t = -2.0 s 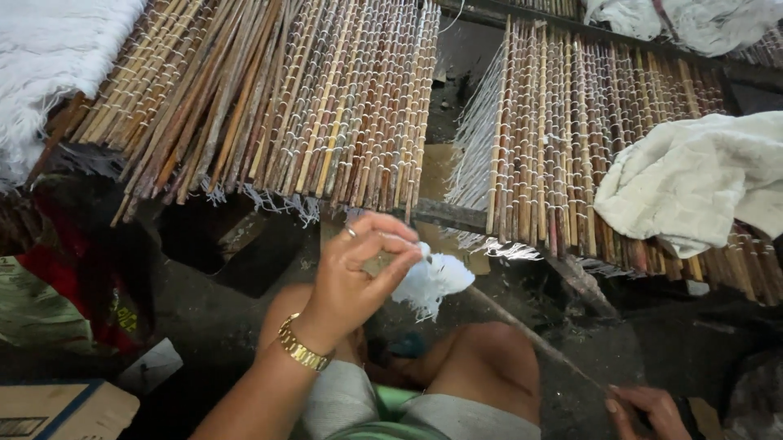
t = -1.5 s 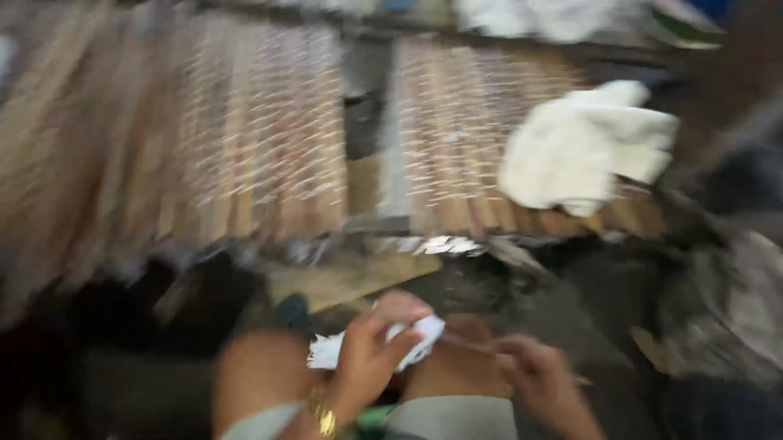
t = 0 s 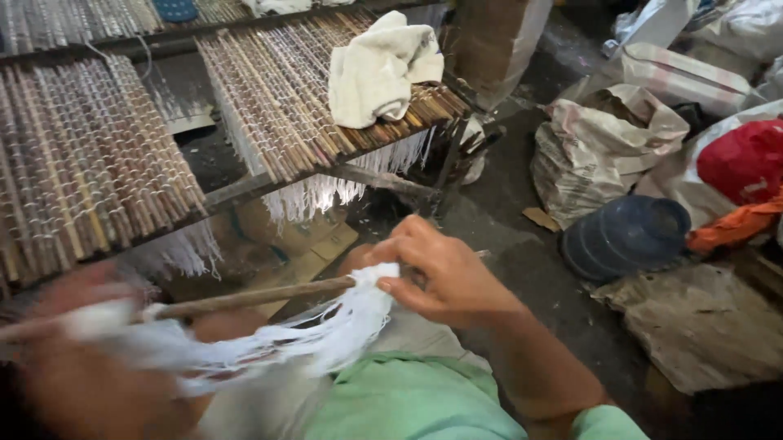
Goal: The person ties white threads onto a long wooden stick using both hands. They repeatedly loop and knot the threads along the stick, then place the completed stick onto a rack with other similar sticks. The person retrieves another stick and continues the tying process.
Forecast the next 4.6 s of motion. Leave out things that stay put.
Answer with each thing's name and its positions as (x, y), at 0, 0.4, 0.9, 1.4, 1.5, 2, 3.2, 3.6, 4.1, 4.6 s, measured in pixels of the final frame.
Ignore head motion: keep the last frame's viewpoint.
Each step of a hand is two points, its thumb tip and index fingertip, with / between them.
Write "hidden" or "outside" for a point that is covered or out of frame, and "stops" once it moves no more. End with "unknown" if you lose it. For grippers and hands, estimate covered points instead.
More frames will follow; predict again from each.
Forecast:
long wooden stick: (281, 292) (156, 329) (265, 292) (266, 269) (265, 274) (266, 276) (256, 274) (245, 281) (260, 273) (300, 274)
bundle of white threads: (336, 320) (356, 305) (333, 318) (346, 300) (348, 300) (350, 304) (341, 308) (336, 313) (339, 309) (355, 299)
left hand: (115, 312)/(129, 293) (50, 342)/(113, 292) (120, 322)/(186, 271) (328, 293)/(320, 280) (335, 294)/(331, 285) (340, 298)/(317, 286) (267, 289)/(270, 274) (305, 291)/(299, 275) (284, 291)/(297, 292) (240, 296)/(244, 296)
right hand: (379, 283)/(367, 264) (383, 286)/(374, 263) (350, 283)/(348, 265) (352, 255)/(357, 262) (345, 270)/(349, 264) (344, 263)/(348, 271) (334, 273)/(342, 270) (335, 274)/(338, 272) (336, 278)/(346, 269) (352, 273)/(365, 265)

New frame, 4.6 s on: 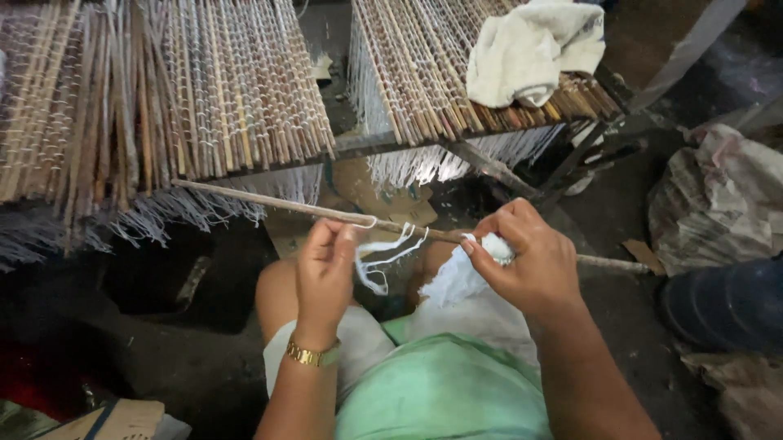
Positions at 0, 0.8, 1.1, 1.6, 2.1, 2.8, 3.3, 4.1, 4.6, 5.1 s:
long wooden stick: (416, 231) (491, 179) (460, 224) (408, 213) (446, 213) (487, 155) (456, 222) (369, 211) (347, 198) (343, 200)
bundle of white threads: (462, 271) (526, 254) (494, 274) (454, 281) (471, 263) (525, 244) (466, 276) (460, 276) (462, 271) (466, 273)
left hand: (357, 235)/(359, 237) (374, 261)/(374, 264) (404, 229)/(401, 224) (356, 210)/(372, 232) (287, 206)/(292, 197) (378, 230)/(379, 239) (348, 200)/(353, 188) (445, 252)/(437, 245) (453, 248)/(455, 242) (456, 257)/(442, 251)
right hand: (466, 245)/(481, 241) (536, 208)/(552, 204) (493, 231)/(502, 230) (456, 236)/(462, 234) (482, 226)/(493, 223) (546, 173)/(564, 168) (493, 236)/(494, 225) (474, 239)/(480, 232) (480, 226)/(482, 232) (476, 232)/(478, 234)

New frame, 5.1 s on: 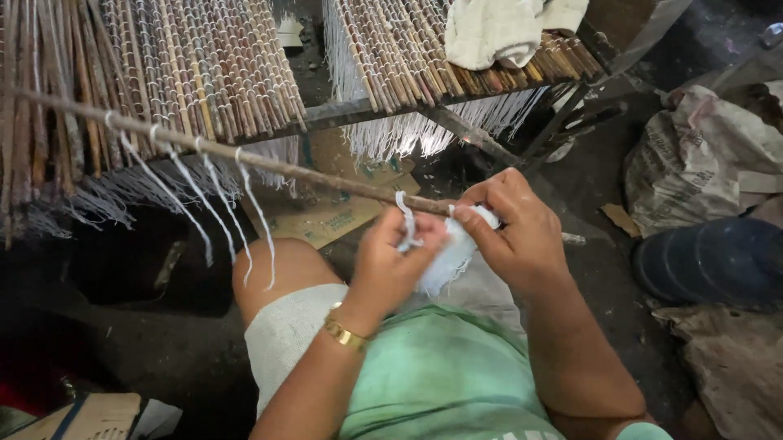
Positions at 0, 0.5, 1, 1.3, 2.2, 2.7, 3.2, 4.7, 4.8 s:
long wooden stick: (318, 178) (348, 181) (370, 185) (366, 182) (344, 174) (388, 174) (461, 77) (304, 169) (299, 173)
bundle of white threads: (451, 251) (444, 247) (454, 242) (447, 245) (437, 251) (443, 226) (512, 195) (452, 250) (447, 252)
left hand: (441, 235)/(427, 229) (396, 209)/(396, 212) (334, 194)/(336, 199) (335, 188)/(356, 208) (353, 192)/(366, 220) (294, 182)/(304, 169) (288, 225)/(298, 222) (408, 207)/(417, 208) (387, 206)/(394, 199)
right hand: (462, 208)/(464, 210) (457, 212)/(477, 210) (472, 208)/(481, 199) (469, 207)/(479, 200) (454, 207)/(465, 203) (468, 199)/(477, 183) (547, 110)/(566, 100) (476, 203)/(474, 186) (479, 202)/(470, 193)

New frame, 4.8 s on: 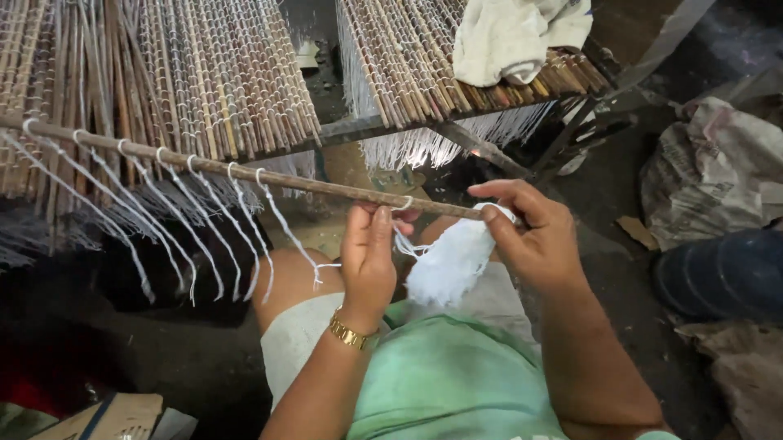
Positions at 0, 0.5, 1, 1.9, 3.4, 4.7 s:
long wooden stick: (312, 185) (305, 178) (300, 177) (300, 182) (307, 182) (292, 168)
left hand: (395, 215)/(402, 209) (439, 229)/(443, 222) (446, 231)/(446, 222) (426, 226)/(432, 240) (400, 220)/(388, 210) (363, 200)/(379, 211)
right hand: (483, 211)/(473, 203) (464, 219)/(462, 207) (462, 219)/(462, 211) (479, 199)/(469, 218) (470, 212)/(474, 207) (456, 215)/(452, 204)

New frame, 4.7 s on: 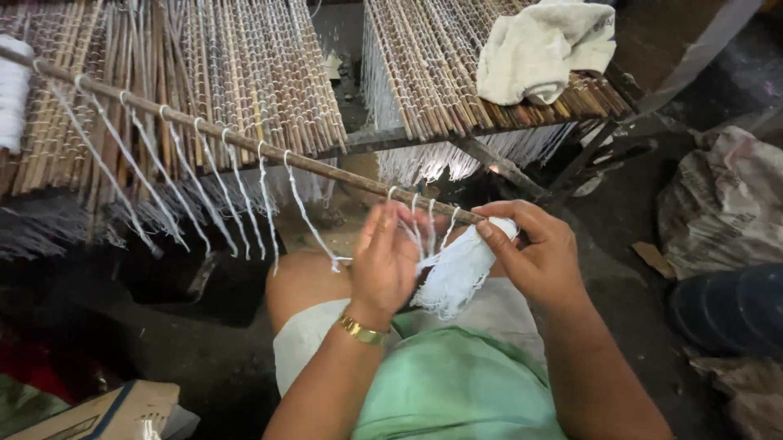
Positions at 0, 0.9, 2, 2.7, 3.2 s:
long wooden stick: (324, 169) (435, 100) (326, 157) (332, 157) (337, 151)
bundle of white threads: (461, 266) (507, 211) (465, 243) (457, 252) (460, 255)
left hand: (390, 203)/(404, 215) (335, 242)/(350, 245) (458, 224)/(450, 217) (440, 222)/(446, 222) (445, 234)/(443, 226)
right hand: (479, 223)/(476, 212) (543, 136)/(550, 133) (478, 211)/(475, 206) (472, 212)/(472, 192) (476, 213)/(474, 206)

